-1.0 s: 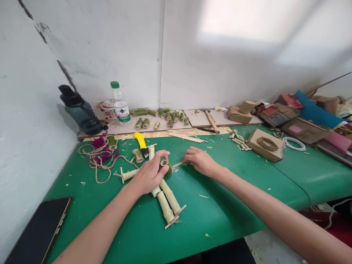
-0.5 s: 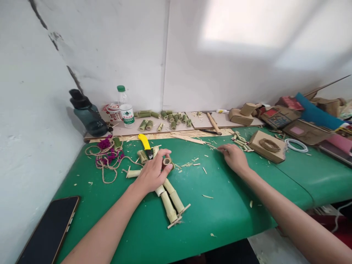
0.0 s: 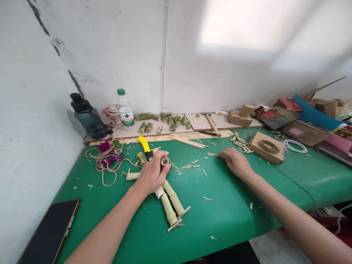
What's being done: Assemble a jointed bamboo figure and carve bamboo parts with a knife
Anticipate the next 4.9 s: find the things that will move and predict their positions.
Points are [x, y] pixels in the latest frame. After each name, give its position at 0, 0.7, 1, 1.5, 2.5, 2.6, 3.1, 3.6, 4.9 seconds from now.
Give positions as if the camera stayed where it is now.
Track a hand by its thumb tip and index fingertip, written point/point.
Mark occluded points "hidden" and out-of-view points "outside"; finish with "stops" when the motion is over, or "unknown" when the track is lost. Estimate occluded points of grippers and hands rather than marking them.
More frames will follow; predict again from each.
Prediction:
short green bamboo tube: [166, 163] [166, 163] [166, 162] [164, 161] [164, 161] [164, 161] [157, 157] stops
thin bamboo stick: [219, 155] [221, 155] [214, 162] [207, 144] [189, 150] [191, 156] [171, 177] [221, 167] [226, 217]
bunch of bamboo skewers: [189, 142] [189, 142] [189, 142] [185, 136] [180, 136] stops
small bamboo scraps: [192, 166] [192, 166] [192, 166] [192, 166] [192, 166] [192, 166] [192, 166] [219, 161] [236, 164]
left hand: [167, 165]/[167, 154] [168, 165]/[166, 154] [168, 164]/[166, 154] [166, 163]/[164, 152] [167, 163]/[164, 152] [167, 163]/[164, 152] [158, 159]/[151, 152] stops
right hand: [225, 156]/[218, 158] [228, 156]/[220, 156] [220, 161]/[212, 161] [209, 144]/[204, 143] [192, 147]/[186, 151] [196, 153]/[190, 157] [177, 177]/[169, 177] [221, 166]/[216, 164] [235, 219]/[224, 215]

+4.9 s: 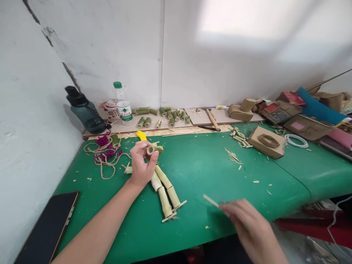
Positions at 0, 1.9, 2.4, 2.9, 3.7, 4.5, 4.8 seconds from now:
short green bamboo tube: [153, 150] [155, 149] [158, 151] [159, 152] [162, 153] [149, 144] [147, 146]
thin bamboo stick: [222, 208] [296, 218] [258, 178] [237, 165] [208, 148] [217, 150] [217, 150]
small bamboo scraps: [234, 157] [287, 223] hidden hidden hidden hidden hidden
left hand: [157, 152]/[147, 146] [159, 153]/[146, 147] [160, 154]/[151, 148] [162, 155]/[153, 148] [164, 158]/[161, 150] [151, 147]/[146, 136] [150, 146]/[144, 137]
right hand: [231, 210]/[220, 207] [298, 225]/[284, 220] [264, 179]/[256, 182] unknown

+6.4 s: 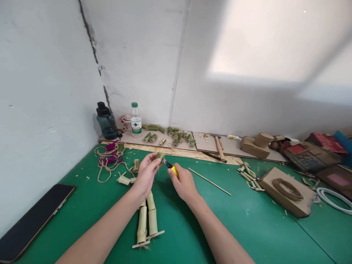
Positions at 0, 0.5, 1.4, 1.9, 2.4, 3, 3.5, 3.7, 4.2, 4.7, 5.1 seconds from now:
short green bamboo tube: [159, 159] [160, 161] [162, 163] [163, 162] [165, 161] [165, 161] [160, 161] [159, 165] [163, 171] [164, 171] [167, 173]
yellow utility knife: [174, 170] [172, 171] [173, 173] [173, 174] [176, 172] [179, 170] [180, 173] [186, 172] [185, 175] [183, 178] [181, 177]
left hand: [162, 158]/[158, 156] [162, 159]/[158, 156] [159, 163]/[160, 158] [160, 162]/[160, 158] [163, 161]/[161, 158] [165, 162]/[162, 158] [163, 163]/[161, 158] [162, 166]/[162, 157] [164, 172]/[167, 166] [165, 171]/[167, 166] [167, 175]/[172, 168]
right hand: [169, 169]/[174, 176] [168, 169]/[174, 176] [166, 171]/[172, 178] [165, 173]/[171, 178] [168, 171]/[173, 176] [170, 169]/[175, 174] [173, 174]/[175, 167] [180, 174]/[180, 169] [182, 177]/[179, 176] [178, 179]/[175, 178] [178, 179]/[174, 178]

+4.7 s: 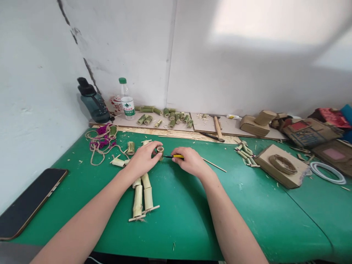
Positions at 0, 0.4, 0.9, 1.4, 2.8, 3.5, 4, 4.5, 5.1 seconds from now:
right hand: [174, 159]/[171, 158] [174, 159]/[170, 158] [174, 158]/[169, 157] [174, 159]/[170, 158] [175, 159]/[170, 159] [176, 156]/[172, 155] [175, 153]/[171, 153] stops

